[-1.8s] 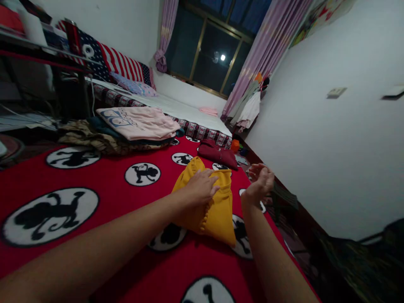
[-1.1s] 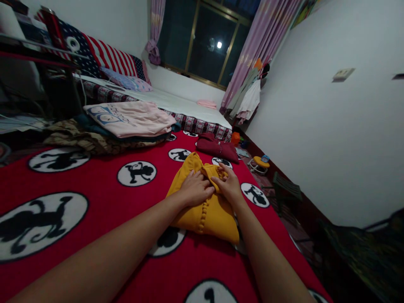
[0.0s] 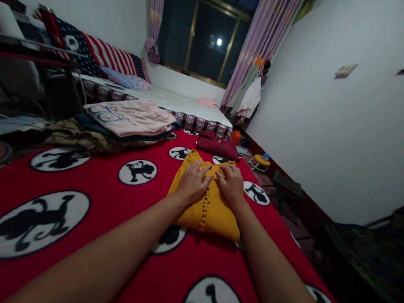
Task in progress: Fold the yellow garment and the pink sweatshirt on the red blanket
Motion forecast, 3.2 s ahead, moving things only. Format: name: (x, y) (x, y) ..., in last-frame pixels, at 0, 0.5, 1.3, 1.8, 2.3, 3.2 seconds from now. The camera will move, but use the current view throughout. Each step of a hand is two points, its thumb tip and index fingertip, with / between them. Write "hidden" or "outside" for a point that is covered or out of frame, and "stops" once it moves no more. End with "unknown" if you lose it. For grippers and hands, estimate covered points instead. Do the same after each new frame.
yellow buttoned garment: (208, 197) (206, 195) (207, 187) (203, 181) (207, 186) (211, 178)
left hand: (211, 175)/(209, 166) (199, 173)/(195, 160) (184, 160)/(182, 146) (190, 171)/(190, 161) (193, 172)/(190, 156) unknown
right hand: (220, 172)/(220, 168) (221, 177)/(226, 167) (232, 170)/(242, 162) (181, 207)/(195, 189) (218, 182)/(229, 182) (205, 185)/(213, 173)

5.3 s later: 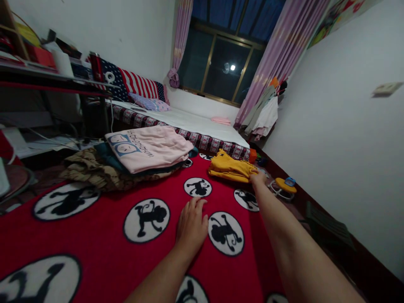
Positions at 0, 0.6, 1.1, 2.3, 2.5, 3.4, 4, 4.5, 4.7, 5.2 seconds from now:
yellow buttoned garment: (232, 167) (241, 173) (242, 171) (253, 184) stops
pink sweatshirt: (151, 147) (151, 147) (151, 147) (151, 147) (151, 147) (162, 176) (176, 211) (190, 210) (191, 210) (236, 275)
left hand: (203, 216)/(207, 202) (204, 216)/(209, 207) (205, 216)/(211, 213) (202, 214)/(208, 211) (202, 214)/(207, 206) unknown
right hand: (251, 171)/(252, 170) (229, 168)/(235, 160) (225, 179)/(221, 172) (204, 211)/(202, 204) (214, 214)/(210, 208) (207, 211)/(200, 216) (243, 213)/(230, 204) (218, 222)/(205, 210) (217, 219)/(211, 214) (216, 252)/(210, 217)

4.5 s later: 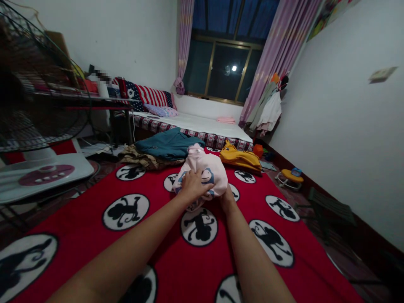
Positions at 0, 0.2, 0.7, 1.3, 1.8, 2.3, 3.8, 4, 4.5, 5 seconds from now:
pink sweatshirt: (202, 174) (203, 174) (221, 177) (221, 178) (201, 189) (202, 196) (213, 204) (214, 192) (207, 202) (202, 202)
left hand: (211, 185)/(202, 170) (209, 185)/(205, 180) (188, 153)/(186, 153) (196, 163)/(195, 159) (185, 136)/(187, 134) (207, 185)/(199, 168) (225, 219)/(230, 219) (210, 161)/(206, 158) (197, 176)/(197, 171) (195, 177)/(196, 172)
right hand: (219, 177)/(212, 175) (218, 177)/(215, 177) (212, 161)/(211, 158) (229, 182)/(235, 173) (174, 230)/(166, 214) (226, 177)/(233, 172) (223, 177)/(227, 173) (257, 159)/(252, 157) (219, 165)/(216, 165) (216, 190)/(219, 185)

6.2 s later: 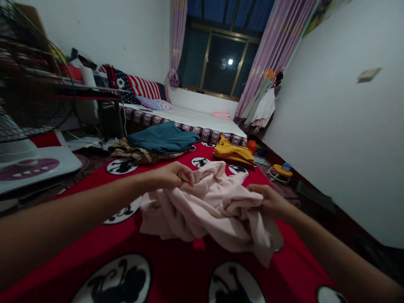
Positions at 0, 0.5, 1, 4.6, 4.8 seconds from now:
pink sweatshirt: (210, 206) (203, 188) (207, 185) (197, 216) (199, 216)
left hand: (182, 187)/(191, 187) (171, 151)/(178, 146) (169, 195)/(182, 201) (164, 178)/(169, 172) unknown
right hand: (248, 202)/(247, 199) (261, 186)/(253, 174) (233, 207)/(224, 207) (236, 199)/(236, 189) (249, 202)/(246, 197)

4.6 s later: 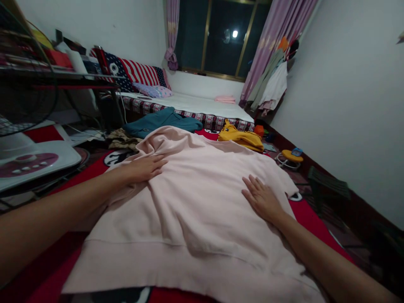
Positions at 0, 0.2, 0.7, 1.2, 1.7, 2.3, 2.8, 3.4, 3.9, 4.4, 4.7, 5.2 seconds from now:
pink sweatshirt: (202, 206) (204, 206) (205, 206) (203, 199) (203, 199) (203, 199) (203, 199) (203, 199) (203, 199) (205, 200) (201, 200) (219, 204)
right hand: (244, 190)/(243, 179) (259, 193)/(255, 188) (279, 216)/(280, 202) (255, 185)/(254, 176) (219, 174)/(219, 167) (220, 176)/(219, 168) (221, 176)/(219, 169) (221, 177)/(219, 169) (221, 176)/(219, 169) (222, 172)/(220, 169) (214, 178)/(206, 176) (207, 186)/(203, 186)

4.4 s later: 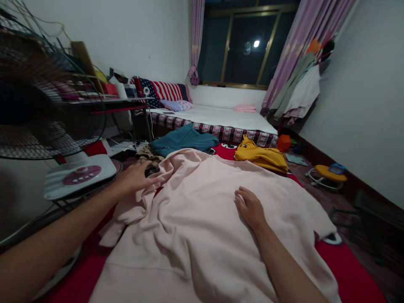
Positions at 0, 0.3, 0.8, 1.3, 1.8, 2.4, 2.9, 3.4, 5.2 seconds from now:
pink sweatshirt: (218, 223) (214, 223) (232, 235) (230, 236) (235, 238) (233, 235) (241, 222) (245, 214) (243, 211)
left hand: (161, 180)/(153, 166) (160, 167)/(149, 170) (224, 178)/(230, 161) (157, 250)/(166, 227) (159, 247)/(159, 249) (197, 232)/(196, 231) (226, 195)/(226, 188) (223, 200)/(222, 186) (222, 195)/(218, 180)
right hand: (237, 196)/(235, 191) (227, 205)/(219, 201) (220, 213)/(215, 212) (218, 207)/(213, 206) (212, 233)/(212, 236) (237, 166)/(238, 169) (243, 168)/(243, 164) (216, 175)/(215, 175) unknown

